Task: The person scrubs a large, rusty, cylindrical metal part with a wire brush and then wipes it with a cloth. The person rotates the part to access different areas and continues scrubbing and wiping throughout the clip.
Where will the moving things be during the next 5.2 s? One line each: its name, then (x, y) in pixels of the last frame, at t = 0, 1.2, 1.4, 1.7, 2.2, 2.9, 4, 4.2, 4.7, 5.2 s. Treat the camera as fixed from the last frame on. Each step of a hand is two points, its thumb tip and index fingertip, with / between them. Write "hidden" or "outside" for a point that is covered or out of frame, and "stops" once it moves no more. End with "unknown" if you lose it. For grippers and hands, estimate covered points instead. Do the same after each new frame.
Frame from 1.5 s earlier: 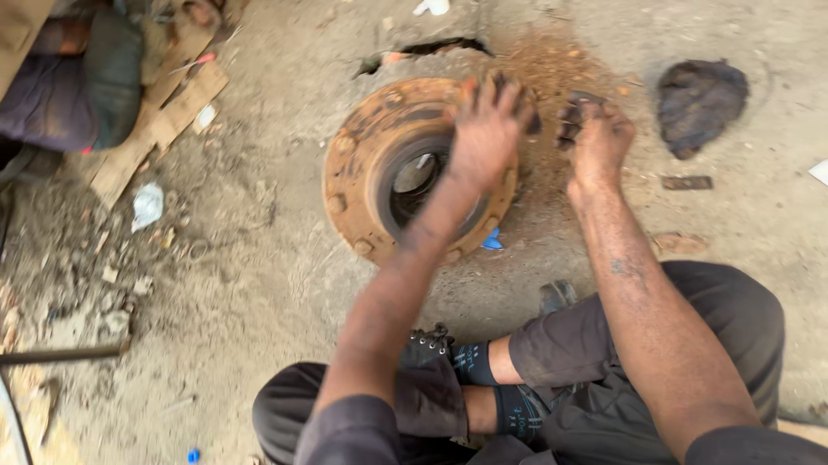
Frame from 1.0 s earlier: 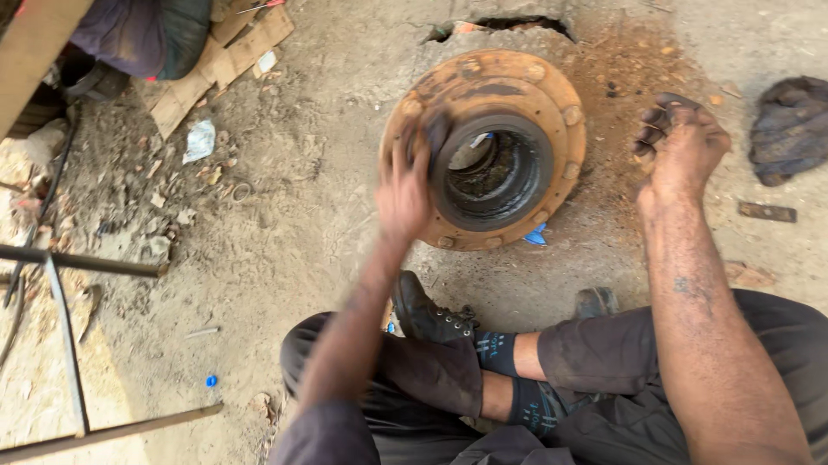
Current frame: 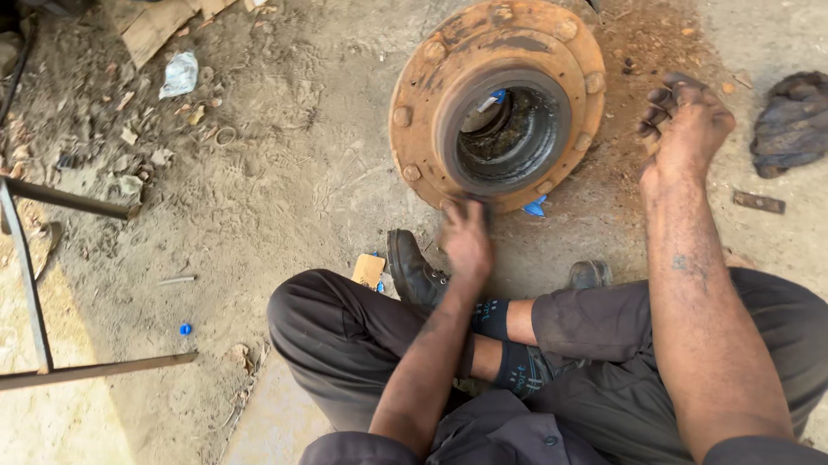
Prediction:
dark cloth with orange and red pattern: (471, 207) (402, 157) (439, 36) (571, 11) (600, 157) (484, 210) (591, 129) (580, 138) (777, 53) outside
left hand: (475, 231)/(474, 204) (412, 171)/(395, 145) (456, 83)/(443, 38) (571, 72)/(589, 33) (551, 207)/(570, 192) (457, 234)/(474, 225) (589, 131)/(597, 109) (595, 144)/(569, 115) (524, 109)/(508, 58) (438, 37)/(433, 37)
right hand: (679, 93)/(665, 82) (688, 80)/(672, 76) (697, 78)/(683, 70) (704, 81)/(689, 70) (705, 82)/(691, 73) (627, 105)/(613, 100) (608, 112)/(597, 106) (608, 120)/(599, 118) outside outside

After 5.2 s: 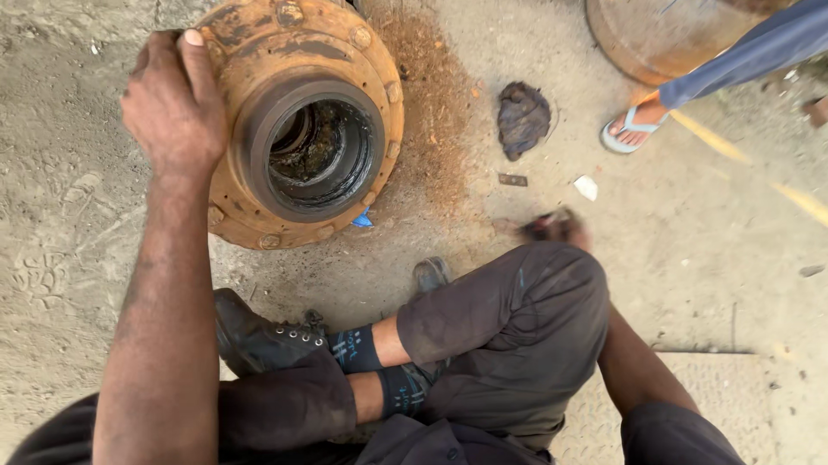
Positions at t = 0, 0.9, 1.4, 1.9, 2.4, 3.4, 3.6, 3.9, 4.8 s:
large rusty metal wheel hub: (291, 127) (292, 127) (303, 128) (297, 128) (313, 131) (312, 121) (315, 122) (316, 122) (310, 119)
dark cloth with orange and red pattern: (550, 227) (515, 234) stops
small flat metal scraper: (514, 180) (518, 184) (476, 127) (299, 56) (266, 56) (206, 85) (216, 74) (217, 79) (223, 97)
left hand: (188, 43)/(178, 40) (195, 52)/(161, 48) (211, 46)/(183, 32) (113, 65)/(178, 57) (119, 61)/(209, 72) (114, 58)/(197, 61) (118, 53)/(206, 62) (123, 53)/(207, 61) (110, 56)/(199, 59)
right hand: (549, 218)/(563, 208) (525, 196)/(529, 190) (472, 123)/(483, 130) (324, 41)/(325, 29) (303, 43)/(301, 32) (236, 79)/(231, 52) (237, 67)/(238, 47) (245, 67)/(249, 56) (240, 77)/(238, 69)

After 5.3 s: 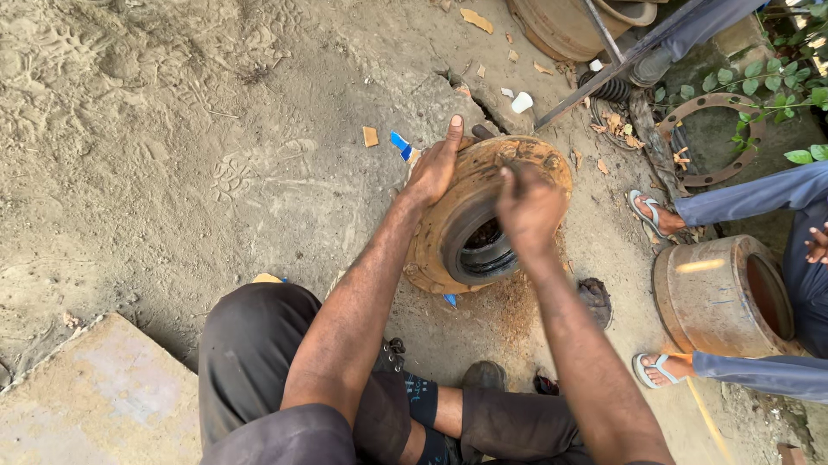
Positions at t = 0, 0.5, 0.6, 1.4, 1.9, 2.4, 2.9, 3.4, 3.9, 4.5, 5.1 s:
small flat metal scraper: (514, 176) (485, 181) (467, 196) (448, 207) (450, 205) (418, 234) (423, 244) (414, 245) (408, 246) (459, 313) (586, 212)
left hand: (455, 123)/(457, 147) (455, 122)/(460, 145) (455, 122)/(462, 145) (449, 120)/(472, 143) (450, 123)/(465, 138) (450, 120)/(471, 140) (448, 121)/(462, 136) (449, 125)/(446, 133) (445, 128)/(449, 130) (451, 130)/(457, 143) (462, 144)/(441, 140)
right hand: (499, 173)/(499, 169) (484, 184)/(484, 179) (479, 187)/(478, 183) (450, 212)/(450, 202) (457, 212)/(449, 199) (440, 233)/(431, 231) (427, 254)/(421, 248) (424, 258)/(421, 246) (416, 262)/(417, 247) (452, 312)/(455, 308) (587, 215)/(573, 212)

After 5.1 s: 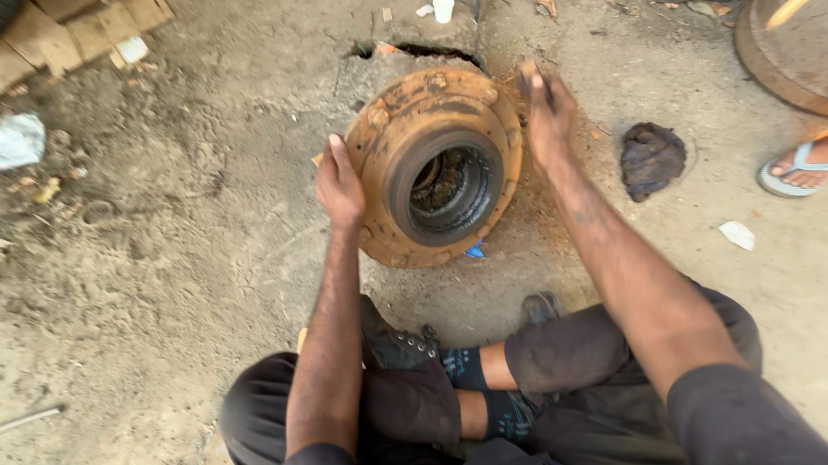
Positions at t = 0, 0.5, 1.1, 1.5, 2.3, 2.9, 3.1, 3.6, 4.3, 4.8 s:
large rusty metal wheel hub: (433, 168) (433, 170) (433, 176) (432, 178) (428, 177) (425, 184) (428, 184) (424, 183) (421, 175) (420, 171)
small flat metal scraper: (532, 78) (489, 58) (527, 97) (498, 115) (488, 111) (493, 116) (483, 111) (492, 123) (512, 146) (516, 157)
left hand: (335, 139)/(334, 139) (341, 139)/(342, 134) (332, 124)/(341, 122) (334, 134)/(339, 125) (330, 131)/(340, 127) (323, 138)/(332, 132) (331, 136)/(338, 132) (322, 134)/(333, 131) (322, 137)/(331, 126) (323, 137)/(328, 123)
right hand: (534, 81)/(521, 88) (497, 58)/(486, 69) (531, 106)/(524, 104) (492, 113)/(490, 108) (487, 112)/(489, 109) (490, 116)/(492, 114) (480, 114)/(484, 113) (494, 122)/(496, 127) (507, 140)/(500, 156) (507, 149)/(506, 164)

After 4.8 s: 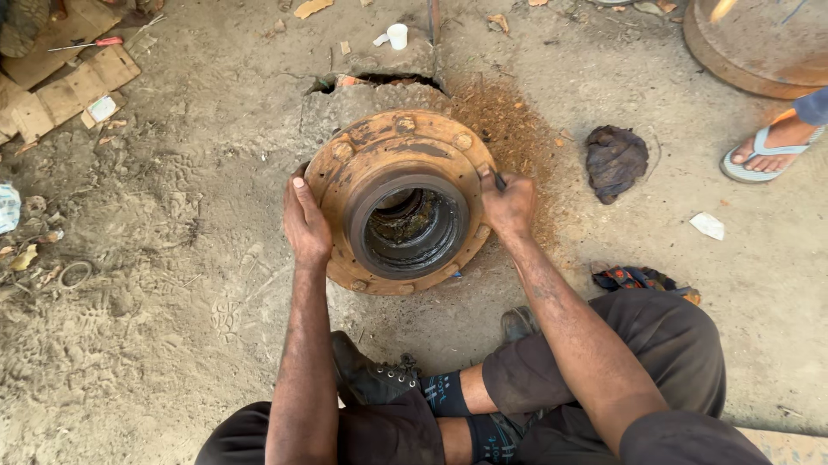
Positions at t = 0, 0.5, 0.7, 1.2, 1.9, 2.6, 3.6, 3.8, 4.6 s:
large rusty metal wheel hub: (400, 203) (401, 203) (402, 202) (401, 206) (399, 207) (395, 217) stops
small flat metal scraper: (495, 180) (499, 182) (502, 177) (514, 175) (502, 179) (413, 132) (423, 131) (416, 140) hidden
left hand: (297, 180)/(304, 163) (308, 185)/(301, 164) (308, 184)/(301, 163) (312, 187)/(304, 165) (315, 186)/(304, 166) (310, 186)/(315, 174) (305, 185)/(308, 172) (308, 186)/(316, 172) (318, 189)/(305, 173)
right hand: (486, 172)/(487, 186) (492, 181)/(490, 188) (495, 184)/(492, 189) (503, 175)/(500, 185) (490, 173)/(487, 186) (407, 135)/(413, 142) (415, 135)/(423, 138) (409, 144)/(408, 140) (395, 159)/(398, 152)

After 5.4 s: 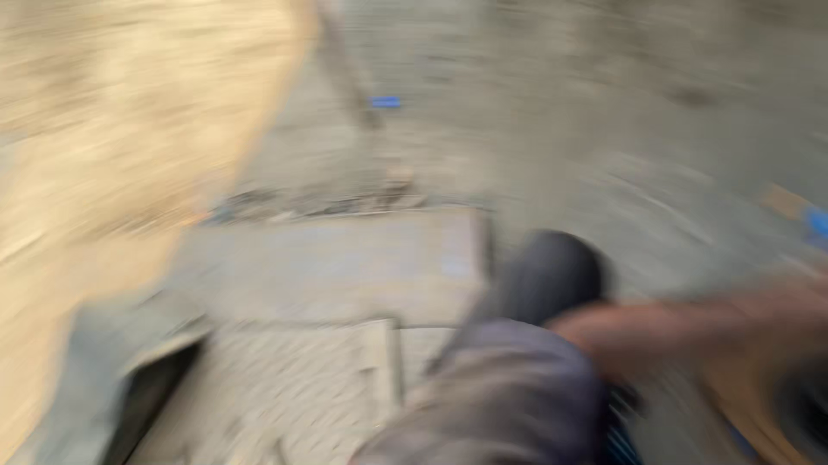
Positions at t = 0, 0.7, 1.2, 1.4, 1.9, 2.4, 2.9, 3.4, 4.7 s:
large rusty metal wheel hub: (776, 394) outside outside outside outside outside outside outside outside
left hand: outside outside outside outside outside outside outside outside outside/(801, 231)
right hand: (614, 214)/(617, 220) outside outside outside outside outside outside outside outside

